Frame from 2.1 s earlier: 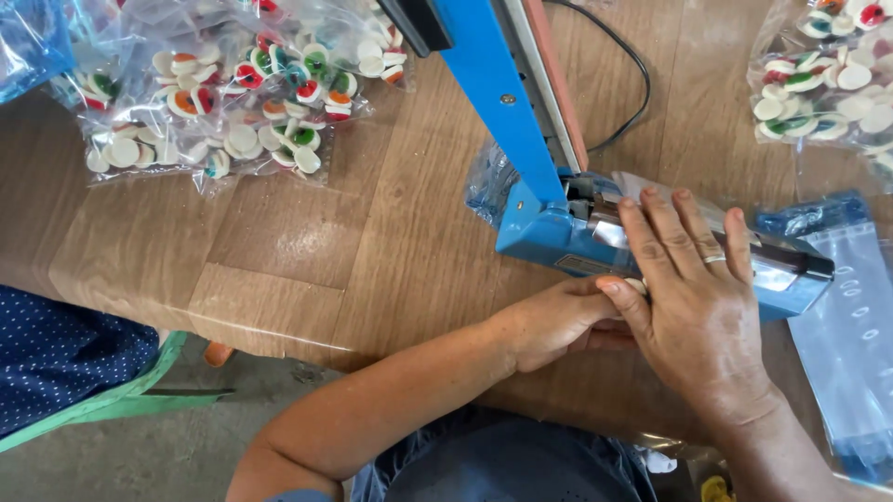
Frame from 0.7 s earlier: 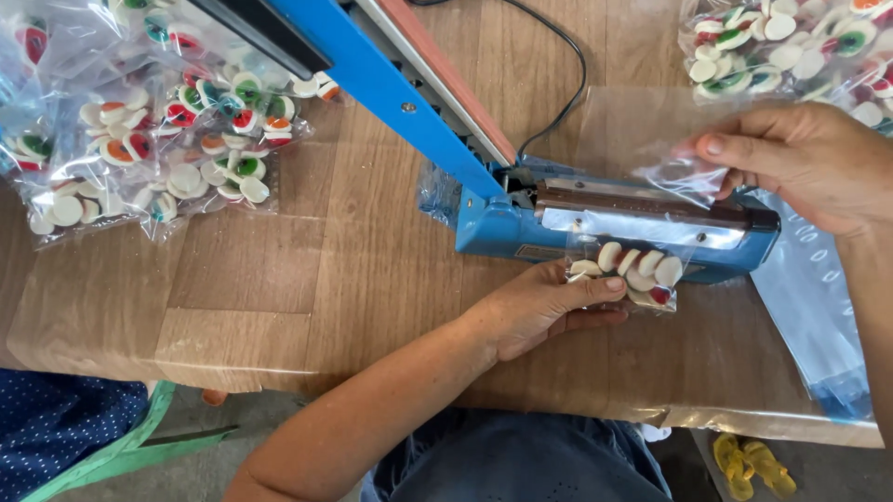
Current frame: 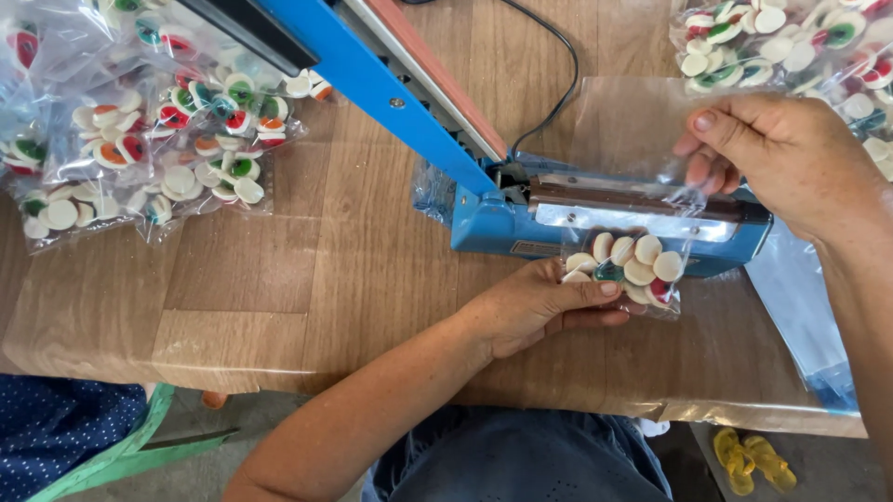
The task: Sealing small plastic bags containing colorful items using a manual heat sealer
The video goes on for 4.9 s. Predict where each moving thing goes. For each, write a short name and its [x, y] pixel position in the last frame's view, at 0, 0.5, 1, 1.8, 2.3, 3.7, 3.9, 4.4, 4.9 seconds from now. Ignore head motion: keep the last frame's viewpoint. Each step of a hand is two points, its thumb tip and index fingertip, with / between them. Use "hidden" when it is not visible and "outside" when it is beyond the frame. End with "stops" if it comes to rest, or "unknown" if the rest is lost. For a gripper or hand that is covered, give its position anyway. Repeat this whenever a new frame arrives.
clear bag of eyeball candies: [631, 237] [645, 227] outside hidden hidden hidden hidden hidden hidden
clear bag of eyeball candies: hidden hidden hidden outside outside [739, 11] [741, 25] [757, 37] [796, 55]
left hand: [616, 289]/[631, 282] [617, 295]/[643, 287] [619, 300]/[646, 273] [617, 282]/[649, 310] [631, 295]/[660, 316] [727, 122]/[706, 52] [714, 132]/[707, 64] [732, 129]/[733, 81] [786, 159]/[792, 79]
right hand: [699, 121]/[679, 145] [732, 104]/[706, 136] outside outside outside [748, 106]/[777, 41] [758, 108]/[802, 36] [845, 27]/[766, 59] outside/[837, 74]

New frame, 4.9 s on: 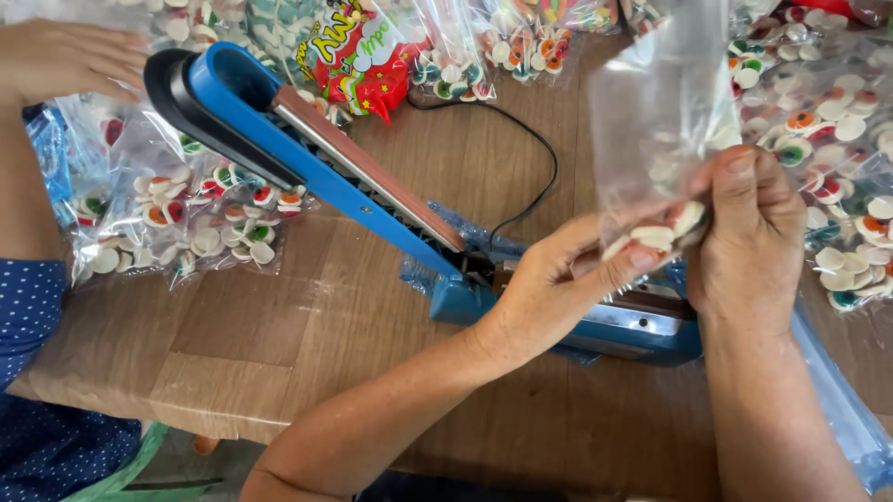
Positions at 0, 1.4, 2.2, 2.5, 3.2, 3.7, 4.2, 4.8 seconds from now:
clear bag of eyeball candies: [663, 181] [544, 244] [551, 221] [548, 233] [555, 227] [661, 279] [578, 332] [570, 341]
left hand: [645, 262]/[659, 200] [588, 258]/[590, 190] [594, 241]/[615, 190] [589, 254]/[607, 201] [605, 250]/[627, 181] [664, 337]/[715, 292] [565, 364]/[591, 364] [565, 362]/[583, 362]
right hand: [738, 153]/[707, 195] [620, 204]/[613, 140] [649, 179]/[645, 113] [612, 189]/[623, 116] [625, 203]/[664, 108] [735, 216]/[744, 97] [641, 240]/[688, 156] [550, 314]/[529, 256]

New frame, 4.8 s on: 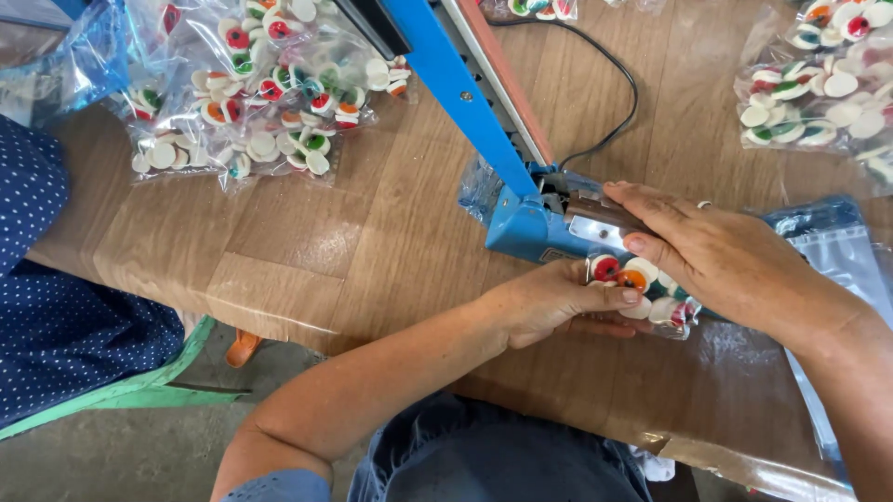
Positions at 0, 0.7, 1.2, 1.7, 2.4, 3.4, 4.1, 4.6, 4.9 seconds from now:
blue heat sealer with hinged arm: [472, 109] [472, 109] [589, 154] [671, 186] [676, 208] [678, 210] [677, 208] [684, 208] [698, 210]
right hand: [629, 243]/[608, 185] [529, 103]/[491, 29] unknown

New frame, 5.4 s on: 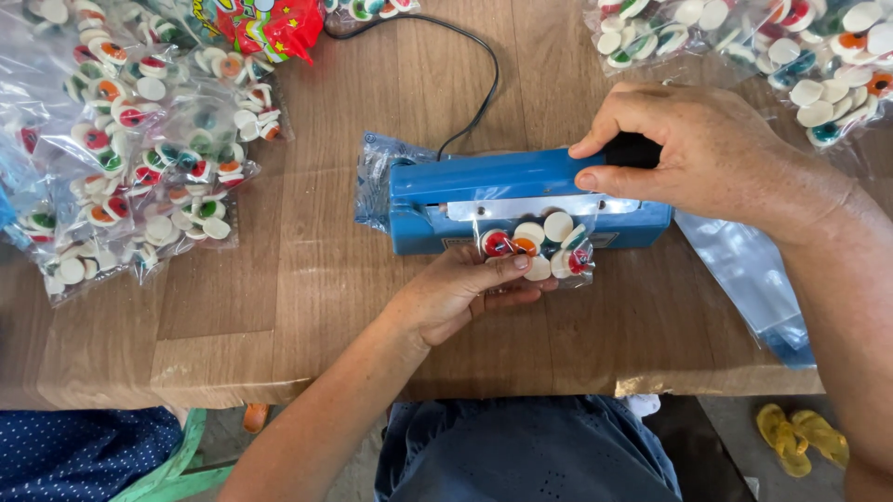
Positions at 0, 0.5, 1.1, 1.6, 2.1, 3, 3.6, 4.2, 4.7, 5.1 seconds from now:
blue heat sealer with hinged arm: [523, 181] [520, 181] [493, 191] [376, 172] [261, 153] stops
clear bag of eyeball candies: [536, 237] [536, 239] [536, 244] [536, 240] [538, 235] [528, 242] [545, 230] [545, 223] stops
left hand: [528, 262]/[544, 253] [525, 261]/[541, 251] [518, 265]/[543, 251] [519, 258]/[541, 258] [517, 259]/[540, 265] [512, 261]/[543, 260] [515, 264]/[532, 258] [518, 268]/[540, 263] [518, 274]/[545, 273] [513, 278]/[538, 281]

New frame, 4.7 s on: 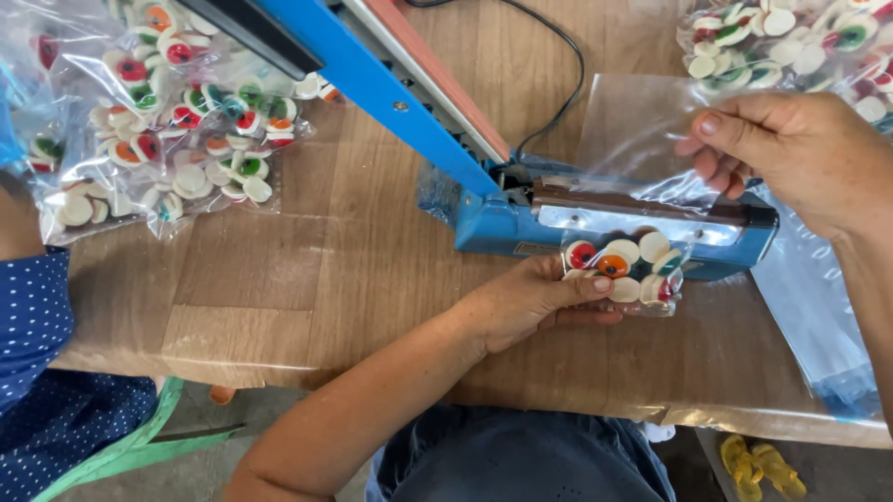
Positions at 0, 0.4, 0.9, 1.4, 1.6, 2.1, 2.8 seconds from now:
clear bag of eyeball candies: [631, 234] [637, 233] [814, 9] [771, 14] hidden hidden hidden
clear bag of eyeball candies: hidden hidden outside outside outside outside [763, 65]
left hand: [610, 284]/[630, 286] [607, 287]/[628, 294] [611, 288]/[637, 259] [646, 383]/[679, 358] [626, 322]/[657, 308] [618, 314]/[650, 306] [888, 285]/[755, 47]
right hand: [699, 127]/[681, 143] [718, 116]/[697, 138] outside outside outside outside outside

